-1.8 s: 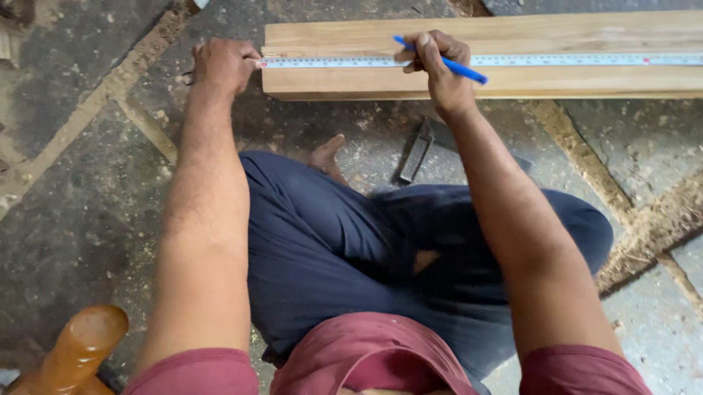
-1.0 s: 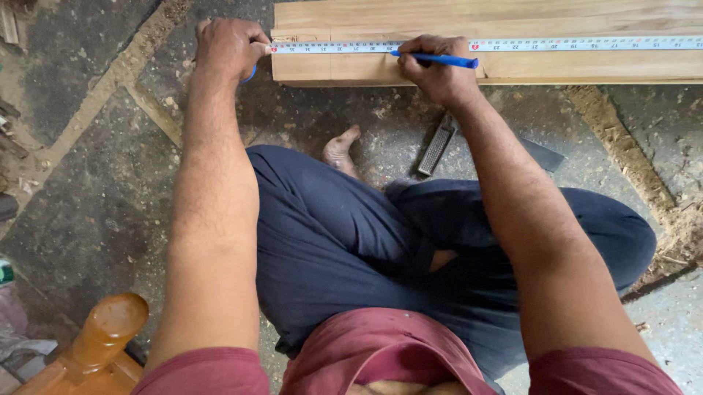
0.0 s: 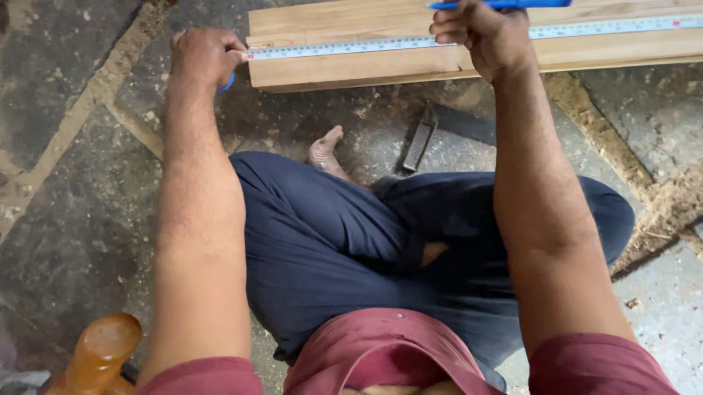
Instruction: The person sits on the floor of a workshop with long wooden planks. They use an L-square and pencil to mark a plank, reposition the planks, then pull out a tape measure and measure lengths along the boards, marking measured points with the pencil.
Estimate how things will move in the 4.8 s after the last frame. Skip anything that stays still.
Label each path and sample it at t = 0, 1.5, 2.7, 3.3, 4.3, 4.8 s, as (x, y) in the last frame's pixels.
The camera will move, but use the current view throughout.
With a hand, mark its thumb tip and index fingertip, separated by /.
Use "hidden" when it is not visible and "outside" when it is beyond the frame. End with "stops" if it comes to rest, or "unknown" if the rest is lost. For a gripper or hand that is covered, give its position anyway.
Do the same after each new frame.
blue pen: (500, 3) (489, 32) (528, 30) (528, 37) (592, 23) (558, 32)
blue and white tape measure: (226, 80) (223, 82) (221, 82) (219, 82) (216, 80) (210, 80)
left hand: (253, 51)/(248, 46) (248, 54)/(244, 47) (245, 57)/(240, 50) (243, 57)/(238, 48) (242, 58)/(234, 52) (230, 61)/(225, 52)
right hand: (459, 7)/(449, 9) (438, 39)/(439, 38) (480, 31)/(480, 31) (484, 37)/(484, 40) (545, 25)/(541, 23) (508, 39)/(508, 35)

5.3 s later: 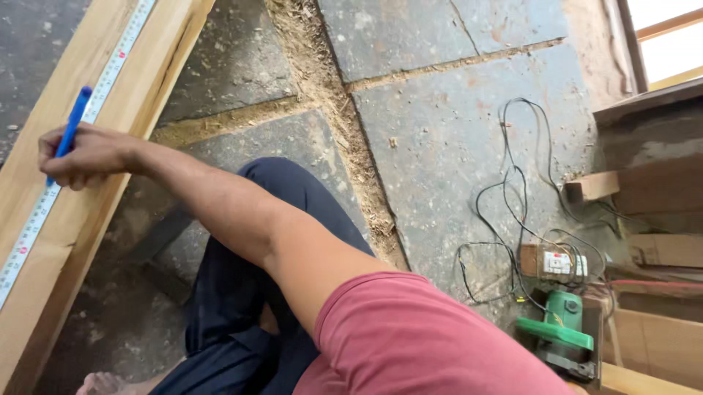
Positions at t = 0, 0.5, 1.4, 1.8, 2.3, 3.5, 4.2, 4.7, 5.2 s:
blue pen: (69, 134) (85, 96) (113, 179) (87, 194) (101, 188) (110, 113) (133, 67) (130, 73) (179, 20)
right hand: (15, 174)/(33, 176) (29, 121)/(34, 120) (106, 174)/(87, 160) (79, 185)/(63, 178) (94, 184)/(76, 174) (91, 146)/(87, 140) (102, 93)/(102, 88) (104, 100)/(100, 95) (125, 29)/(133, 30)

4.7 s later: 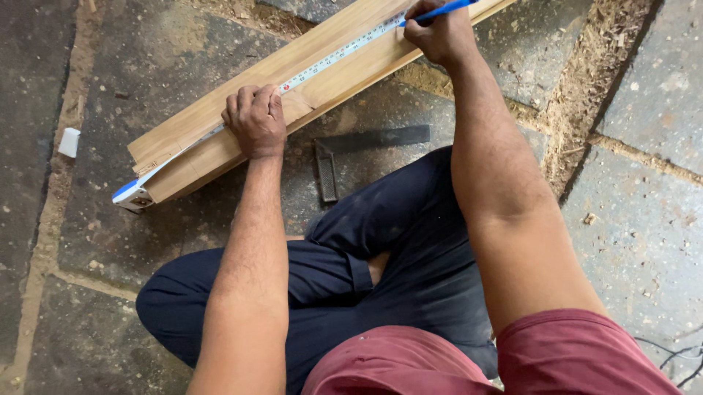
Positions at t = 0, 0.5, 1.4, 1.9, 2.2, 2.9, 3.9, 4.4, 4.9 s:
blue pen: (439, 11) outside outside outside outside outside outside outside outside
left hand: (280, 88)/(274, 83) (277, 87)/(273, 83) (275, 89)/(272, 86) (275, 90)/(272, 86) (273, 93)/(271, 91) (274, 95)/(270, 93) (273, 101)/(271, 100) stops
right hand: (404, 20)/(403, 15) outside outside outside outside outside outside outside outside

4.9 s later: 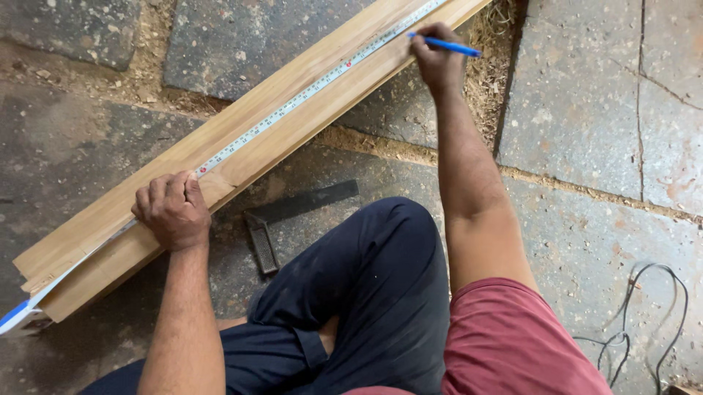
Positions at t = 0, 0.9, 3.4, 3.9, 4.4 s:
blue pen: (445, 45) (461, 24) hidden hidden hidden
blue and white tape measure: (22, 319) (33, 309) (99, 241) (104, 239) (61, 262)
left hand: (192, 178)/(190, 178) (189, 183)/(187, 183) (188, 201)/(186, 199) (187, 202)/(185, 200) (197, 187)/(192, 188)
right hand: (414, 29)/(413, 29) (432, 9)/(432, 5) unknown

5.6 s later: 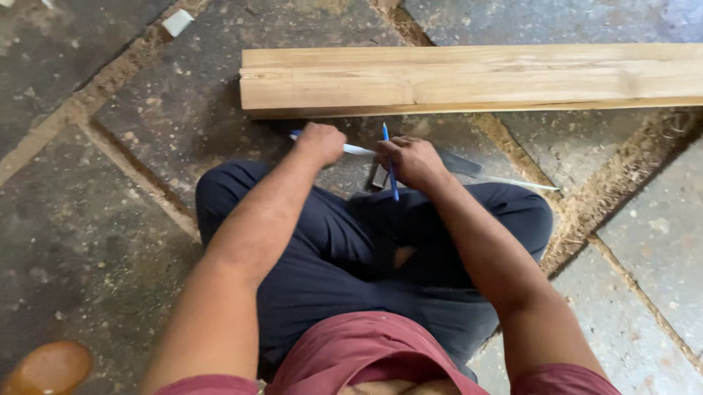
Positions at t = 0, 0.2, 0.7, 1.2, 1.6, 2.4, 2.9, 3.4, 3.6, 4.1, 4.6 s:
blue pen: (391, 162) (376, 150) (339, 131) (350, 132) (365, 127) (415, 118) (426, 116) (465, 102) (489, 102) (525, 102) (541, 92)
left hand: (336, 147)/(335, 148) (346, 155)/(350, 152) (328, 174)/(336, 160) (323, 177)/(332, 161) (324, 169)/(335, 158) (322, 166)/(323, 163) (322, 168)/(319, 162) (318, 166)/(314, 162) (316, 169)/(312, 163) (312, 170)/(307, 163) (308, 168)/(304, 163)
right hand: (382, 158)/(382, 144) (369, 145)/(365, 125) (341, 134)/(332, 110) (350, 130)/(352, 110) (368, 124)/(368, 105) (418, 120)/(418, 104) (431, 118)/(435, 101) (469, 108)/(480, 87) (494, 108)/(503, 91) (530, 106)/(538, 95) (558, 93)/(569, 84)

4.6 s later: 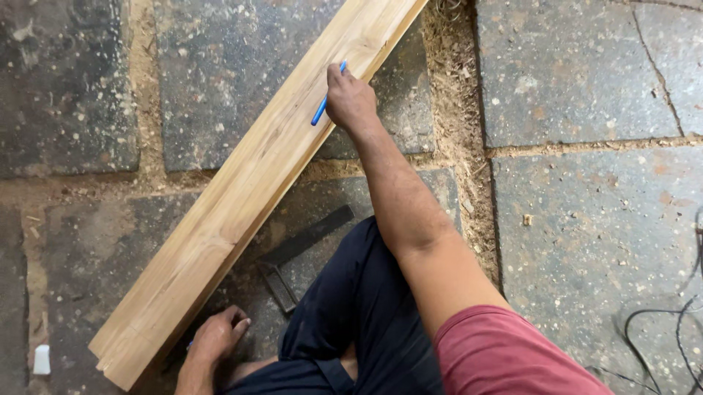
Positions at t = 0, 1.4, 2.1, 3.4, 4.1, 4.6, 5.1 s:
blue pen: (327, 95) (276, 318) (285, 268) (297, 249) (175, 267) (206, 267) (207, 259)
blue and white tape measure: (190, 346) hidden (221, 292) (258, 298) (239, 317) (234, 318) (236, 312)
left hand: (247, 323)/(242, 320) (230, 313)/(216, 302) (243, 280)/(231, 267) (289, 285)/(240, 253) (229, 286)/(232, 277) (216, 294)/(223, 291) (218, 292)/(224, 288)
right hand: (338, 84)/(337, 70) (275, 314)/(255, 308) (274, 269)/(270, 260) (278, 268)/(277, 257) (156, 273)/(150, 273) (183, 265)/(176, 269) (173, 256)/(172, 256)

